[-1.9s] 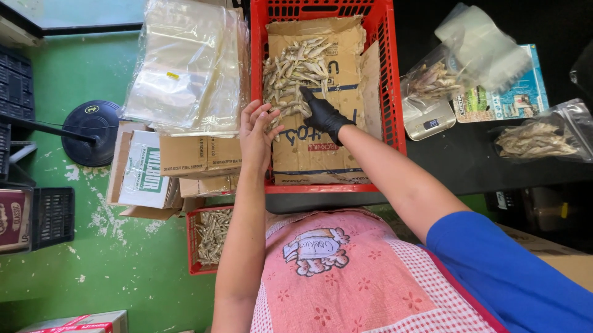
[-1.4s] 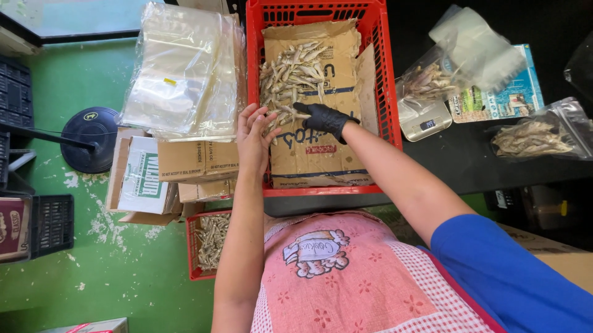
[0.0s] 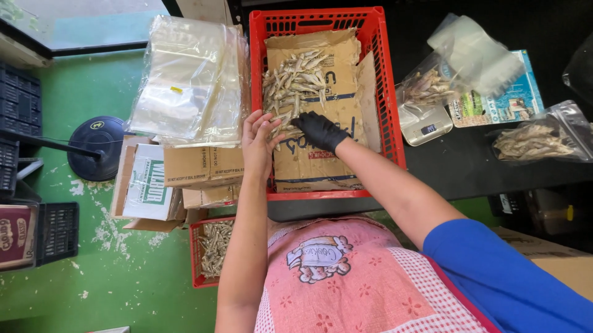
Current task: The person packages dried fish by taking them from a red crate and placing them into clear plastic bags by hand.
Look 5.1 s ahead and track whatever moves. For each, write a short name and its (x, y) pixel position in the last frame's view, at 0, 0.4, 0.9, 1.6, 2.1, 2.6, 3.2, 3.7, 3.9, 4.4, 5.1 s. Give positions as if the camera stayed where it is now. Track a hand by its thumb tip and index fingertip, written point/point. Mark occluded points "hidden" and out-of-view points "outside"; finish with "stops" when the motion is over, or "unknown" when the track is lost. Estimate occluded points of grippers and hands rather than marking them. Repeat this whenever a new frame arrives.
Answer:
clear zip bag of dried fish: (428, 88) (428, 88) (428, 88) (428, 88) (433, 88) (443, 82) (447, 66) (388, 73) (370, 76) (358, 77) (260, 116)
handful of dried fish: (289, 122) (277, 137) (280, 140) (467, 45) hidden hidden hidden (457, 124) (444, 118) (420, 121) hidden
left hand: (266, 123)/(260, 111) (259, 121)/(255, 110) (258, 122)/(254, 111) (337, 97)/(334, 87) (333, 103)/(329, 94) (382, 110)/(381, 99) (419, 37)/(408, 42) (362, 54)/(367, 44) (350, 67)/(342, 55) (333, 66)/(335, 56) (227, 116)/(232, 104)
right hand: (301, 135)/(294, 125) (276, 141)/(272, 136) (280, 144)/(274, 134) (473, 67)/(483, 59) (465, 66)/(468, 54) (496, 99)/(491, 96) (501, 113)/(487, 60) (446, 97)/(441, 84) (428, 90)/(427, 85) (405, 100)/(398, 94) (282, 119)/(279, 102)

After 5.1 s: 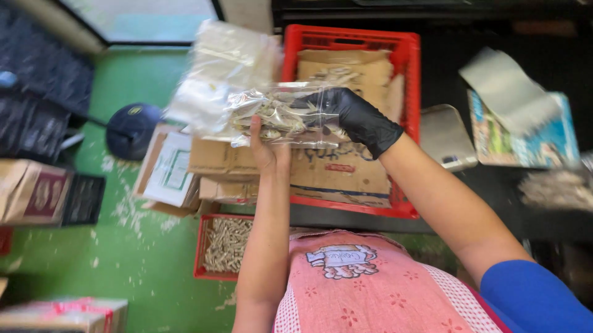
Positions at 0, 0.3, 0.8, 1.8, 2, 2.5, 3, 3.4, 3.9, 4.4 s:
clear zip bag of dried fish: (281, 117) (199, 173) (150, 286) (150, 273) (141, 264) (164, 167) (280, 111) (294, 107) (289, 116) (282, 123)
handful of dried fish: hidden hidden hidden hidden hidden hidden hidden hidden (331, 86) (342, 76)
left hand: (251, 112)/(258, 103) (166, 188)/(173, 173) (129, 312)/(130, 293) (126, 300)/(128, 280) (118, 289)/(123, 269) (155, 171)/(156, 162) (267, 98)/(265, 94) (287, 89)/(267, 95) (283, 99)/(260, 106) (279, 111)/(264, 112)
right hand: (300, 120)/(299, 104) (218, 170)/(216, 161) (159, 284)/(154, 276) (164, 275)/(151, 259) (160, 267)/(151, 257) (197, 187)/(190, 180) (342, 107)/(335, 101) (346, 86)/(344, 67) (332, 97)/(332, 80) (347, 78)/(344, 85)

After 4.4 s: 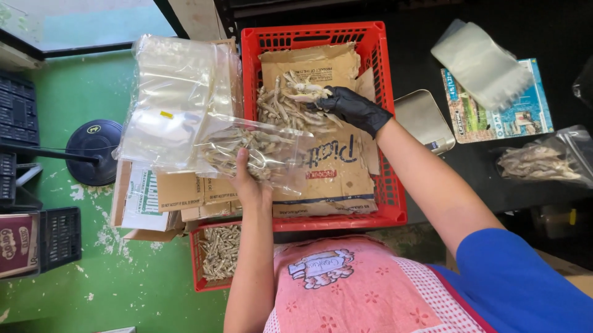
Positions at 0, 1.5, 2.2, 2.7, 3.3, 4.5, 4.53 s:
clear zip bag of dried fish: (252, 153) (236, 179) (225, 168) (257, 131) (284, 118) (324, 121) (324, 120)
handful of dried fish: (308, 93) (295, 133) (308, 141) (312, 155) (340, 155) (374, 150) (375, 150)
left hand: (245, 148)/(229, 146) (225, 178)/(222, 169) (216, 165)/(218, 155) (249, 140)/(221, 141) (275, 114)/(248, 104) (310, 120)/(292, 112) (308, 121)/(291, 112)
right hand: (313, 96)/(311, 101) (299, 140)/(296, 131) (301, 146)/(301, 131) (312, 171)/(311, 154) (330, 154)/(315, 127) (360, 137)/(352, 121) (361, 138)/(353, 122)

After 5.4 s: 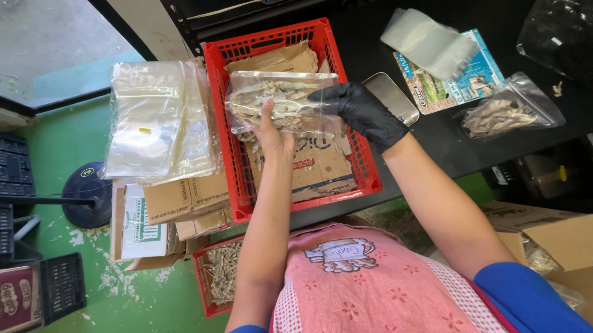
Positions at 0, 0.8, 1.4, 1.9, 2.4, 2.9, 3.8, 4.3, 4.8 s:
clear zip bag of dried fish: (281, 104) (274, 98) (268, 101) (273, 100) (258, 108) (255, 104) (288, 93) (304, 90) (315, 93)
single dried fish: hidden hidden hidden hidden hidden (322, 105) (325, 96) (357, 93) hidden
left hand: (271, 108)/(254, 109) (268, 100)/(251, 96) (264, 102)/(246, 101) (274, 106)/(252, 103) (254, 108)/(239, 108) (243, 104)/(228, 101) (280, 88)/(265, 93) (299, 88)/(290, 82) (322, 91)/(301, 83)
right hand: (316, 108)/(311, 91) (301, 106)/(300, 89) (309, 101)/(307, 91) (303, 96)/(298, 91) (313, 132)/(328, 137) (330, 95)/(334, 84) (330, 100)/(331, 85) (367, 96)/(372, 86) (358, 84)/(352, 82)

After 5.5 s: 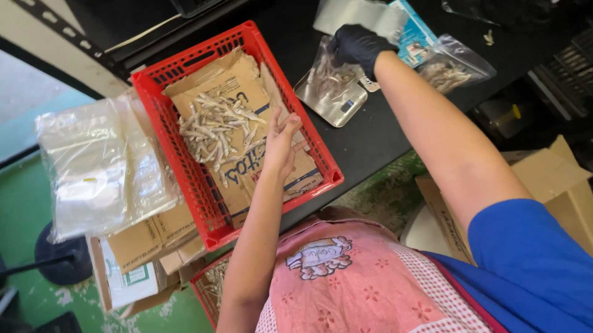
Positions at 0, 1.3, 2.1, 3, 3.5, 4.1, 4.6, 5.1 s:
clear zip bag of dried fish: (331, 74) (336, 72) (336, 72) (336, 72) (335, 74) (333, 72) (329, 72) (283, 112)
small dried fish: hidden hidden (228, 135) (261, 95) hidden hidden hidden hidden
left hand: (296, 117)/(281, 107) (235, 179)/(220, 161) (266, 195)/(258, 194) (255, 179)/(253, 187) (285, 159)/(284, 171) (277, 156)/(274, 169) (277, 154)/(271, 168) (282, 110)/(253, 76)
right hand: (335, 68)/(328, 51) (248, 129)/(247, 129) (234, 136)/(227, 136) (263, 92)/(256, 86) (340, 41)/(341, 48) (344, 44)/(342, 36) (336, 76)/(341, 63) (287, 91)/(283, 81)

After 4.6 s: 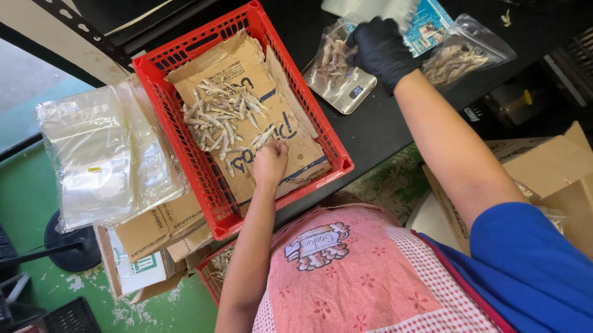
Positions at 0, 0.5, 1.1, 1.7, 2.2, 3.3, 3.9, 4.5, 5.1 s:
clear zip bag of dried fish: (335, 57) (290, 102) (221, 226) (200, 331) (198, 331) (240, 142) (315, 109) (394, 119) (435, 82)
left hand: (282, 144)/(276, 159) (288, 101)/(258, 64) (191, 222)/(165, 211) outside outside (203, 110)/(203, 150) (300, 58)/(275, 95) (413, 65)/(420, 79) (435, 63)/(430, 62)
right hand: (343, 62)/(348, 48) (294, 80)/(291, 69) (174, 234)/(171, 219) outside outside (224, 96)/(225, 93) (342, 68)/(353, 58) (470, 101)/(478, 85) (475, 79)/(484, 85)

